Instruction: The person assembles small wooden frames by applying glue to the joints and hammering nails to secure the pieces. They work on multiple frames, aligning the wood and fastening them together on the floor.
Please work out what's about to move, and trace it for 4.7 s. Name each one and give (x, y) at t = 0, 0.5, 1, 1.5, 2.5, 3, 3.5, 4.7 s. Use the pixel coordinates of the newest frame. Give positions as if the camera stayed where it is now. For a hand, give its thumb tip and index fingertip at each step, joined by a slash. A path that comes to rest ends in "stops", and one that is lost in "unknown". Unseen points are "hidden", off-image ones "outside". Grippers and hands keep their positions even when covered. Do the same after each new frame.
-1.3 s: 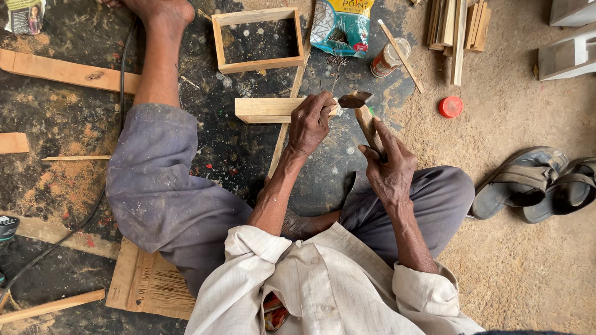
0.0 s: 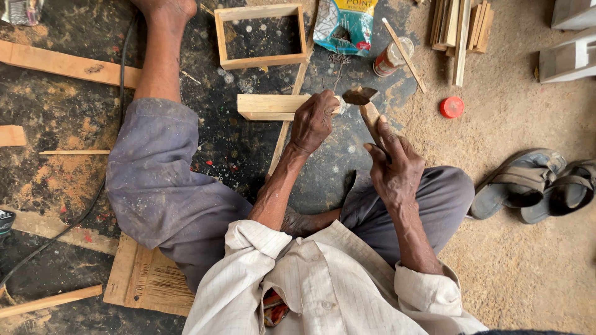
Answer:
small hammer with wooden handle: (370, 115) (363, 119) (365, 120) (356, 119) (355, 120) (366, 120) (364, 118) (351, 115)
left hand: (330, 106)/(330, 88) (329, 104)/(333, 92) (334, 104)/(330, 83) (332, 105)/(329, 84) (331, 104)/(329, 93) (334, 117)/(334, 93) (335, 115)/(340, 95) (329, 107)/(337, 99)
right hand: (365, 141)/(379, 119) (366, 145)/(374, 124) (365, 144)/(375, 121) (362, 147)/(367, 123) (363, 152)/(364, 123) (370, 146)/(378, 123) (367, 144)/(376, 121) (364, 147)/(358, 116)

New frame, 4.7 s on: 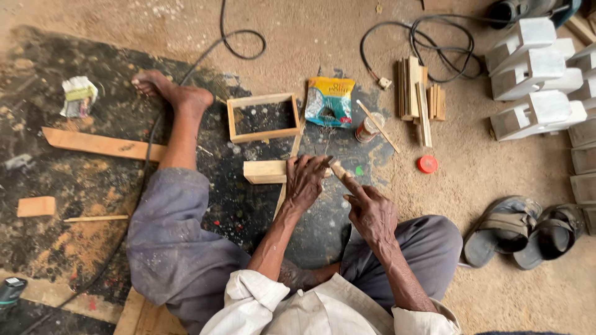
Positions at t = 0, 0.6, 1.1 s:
small hammer with wooden handle: (342, 174) (343, 175) (314, 213)
left hand: (323, 169)/(330, 162) (315, 171)/(325, 159) (321, 176)/(320, 153)
right hand: (357, 200)/(347, 175) (349, 199)/(351, 177) (318, 226)/(323, 208)

